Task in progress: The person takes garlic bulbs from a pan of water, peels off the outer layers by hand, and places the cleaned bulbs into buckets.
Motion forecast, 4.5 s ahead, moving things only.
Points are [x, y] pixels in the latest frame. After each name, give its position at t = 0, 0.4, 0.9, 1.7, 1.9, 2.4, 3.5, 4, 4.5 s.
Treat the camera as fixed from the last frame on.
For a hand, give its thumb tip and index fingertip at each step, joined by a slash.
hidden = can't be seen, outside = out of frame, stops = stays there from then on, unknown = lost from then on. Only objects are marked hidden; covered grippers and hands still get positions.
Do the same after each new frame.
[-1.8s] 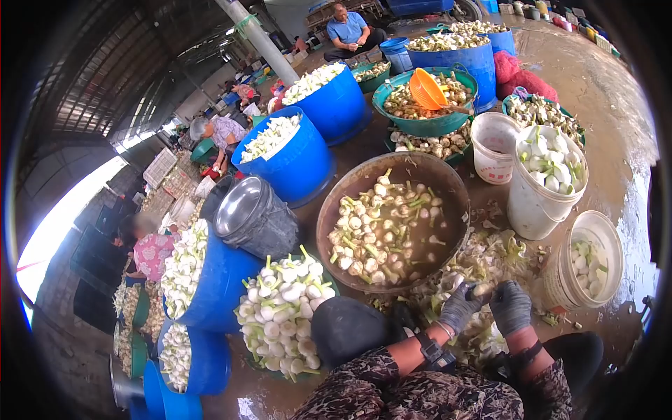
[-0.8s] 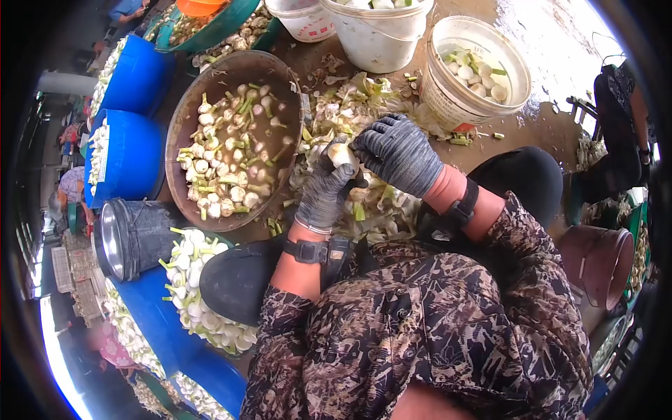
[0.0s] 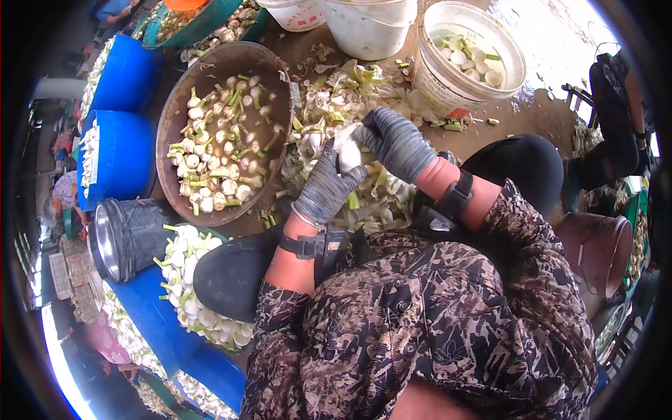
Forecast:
garlic bulb with green stem: [349, 154] [344, 151] [347, 121] outside hidden hidden hidden hidden hidden
garlic bulb with green stem: hidden hidden hidden hidden hidden hidden [349, 105] [341, 110] [350, 122]
left hand: [363, 168]/[350, 133] [357, 161]/[342, 132] [350, 129]/[353, 117] outside [276, 36]/[285, 33] [278, 113]/[279, 113] [364, 116]/[347, 85] [331, 114]/[337, 85] [340, 119]/[354, 96]
right hand: [357, 132]/[366, 128] [370, 131]/[373, 129] [389, 146]/[401, 131] [361, 174]/[368, 160] [363, 166]/[367, 150] [352, 158]/[358, 148] [365, 94]/[373, 98] [396, 86]/[401, 77] [371, 118]/[373, 109]

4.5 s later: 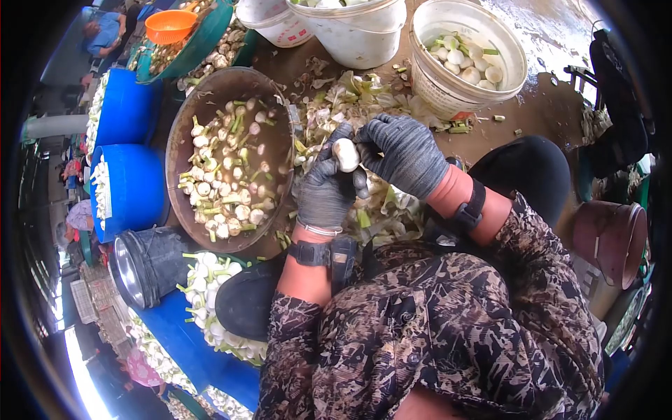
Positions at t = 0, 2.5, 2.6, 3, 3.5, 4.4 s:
garlic bulb with green stem: hidden hidden hidden hidden [314, 125] [342, 166]
left hand: [333, 157]/[347, 125] [270, 138]/[273, 137] [283, 143]/[286, 143] [301, 155]/[302, 156] [319, 125]/[313, 114] [329, 166]/[344, 137]
right hand: [367, 148]/[367, 138] [370, 187]/[369, 168] [364, 180]/[363, 163] [351, 178]/[352, 160] [341, 122]/[341, 112] [389, 110]/[391, 99]

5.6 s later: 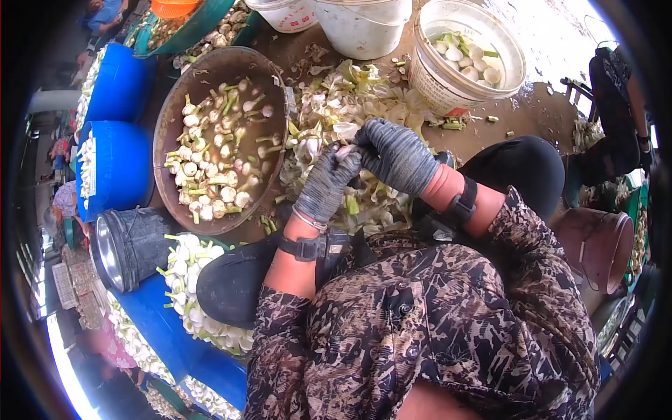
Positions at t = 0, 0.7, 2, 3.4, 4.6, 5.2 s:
garlic bulb with green stem: [345, 154] [348, 157] [368, 87] hidden hidden hidden
garlic bulb with green stem: hidden hidden hidden [272, 158] [337, 148] [342, 150]
left hand: [358, 157]/[356, 143] [356, 164]/[349, 125] [357, 81]/[370, 78] [273, 156]/[275, 152] [344, 154]/[330, 134] [347, 153]/[338, 134]
right hand: [357, 150]/[365, 139] [381, 104]/[382, 113] [382, 104]/[389, 104] [333, 151]/[346, 148] [351, 135]/[357, 132] [379, 117]/[379, 106]

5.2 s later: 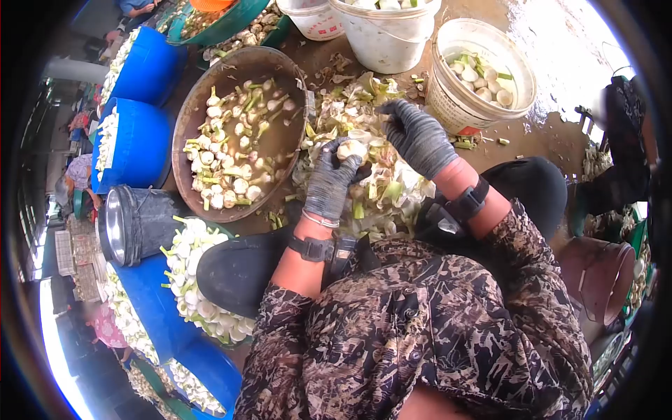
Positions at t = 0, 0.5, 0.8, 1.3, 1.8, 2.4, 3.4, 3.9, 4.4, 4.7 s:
left hand: [355, 154]/[350, 136] [364, 162]/[355, 145] [370, 165]/[367, 148] [337, 157]/[340, 144] [358, 166]/[363, 147] [355, 161]/[359, 155] [362, 169]/[360, 149] [354, 164]/[361, 144] [354, 150]/[359, 134] [367, 156]/[360, 133]
right hand: [389, 123]/[389, 114] [371, 151]/[378, 151] [376, 157]/[382, 151] [400, 127]/[408, 123] [366, 159]/[365, 152] [362, 151]/[368, 150] [359, 159]/[366, 155] [402, 113]/[401, 124] [370, 148]/[372, 158] [394, 119]/[388, 130]

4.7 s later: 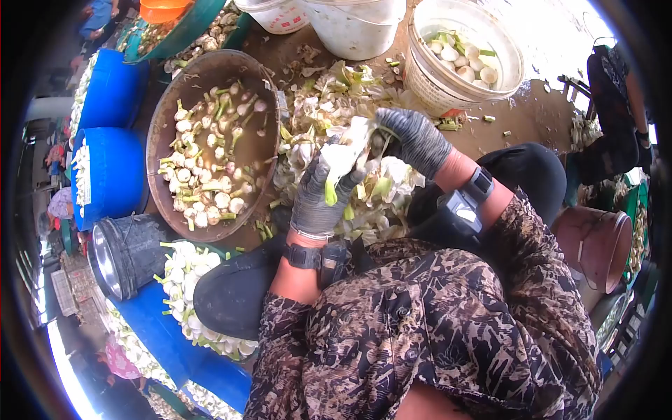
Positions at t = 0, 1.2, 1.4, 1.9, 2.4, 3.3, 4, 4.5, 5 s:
garlic bulb with green stem: [337, 160] [352, 143] [349, 141] [419, 48] hidden hidden hidden hidden hidden
large garlic bulb: hidden hidden hidden hidden hidden [253, 100] [331, 135] [352, 143] [342, 145]
left hand: [352, 165]/[342, 139] [365, 154]/[352, 128] [354, 151]/[355, 121] [428, 54]/[425, 47] [407, 18]/[408, 12] [256, 102]/[257, 95] [337, 149]/[324, 114] [355, 157]/[348, 121] [339, 154]/[333, 123]
right hand: [378, 118]/[371, 129] [370, 133]/[370, 156] [383, 122]/[383, 146] [368, 183]/[362, 175] [365, 184]/[377, 181] [334, 142]/[343, 135] [363, 121]/[371, 115] [372, 130]/[376, 124] [387, 121]/[386, 108]

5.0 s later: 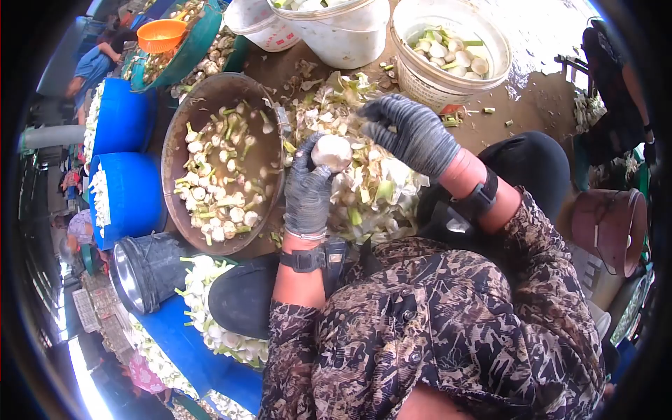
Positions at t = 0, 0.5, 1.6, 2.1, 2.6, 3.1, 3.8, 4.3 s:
large garlic bulb: [332, 153] [338, 154] [334, 161] [342, 164] [342, 160] [334, 162] [348, 179] [346, 178]
left hand: [329, 162]/[322, 133] [335, 166]/[327, 137] [344, 161]/[342, 144] [350, 164]/[346, 142] [357, 167]/[330, 136] [351, 173]/[328, 138] [357, 189]/[343, 146] [364, 180]/[352, 153]
right hand: [368, 125]/[367, 113] [359, 145]/[365, 141] [353, 153]/[354, 145] [354, 148]/[359, 145] [357, 154]/[362, 148] [390, 104]/[393, 99] [356, 167]/[361, 164] [348, 166]/[352, 164]

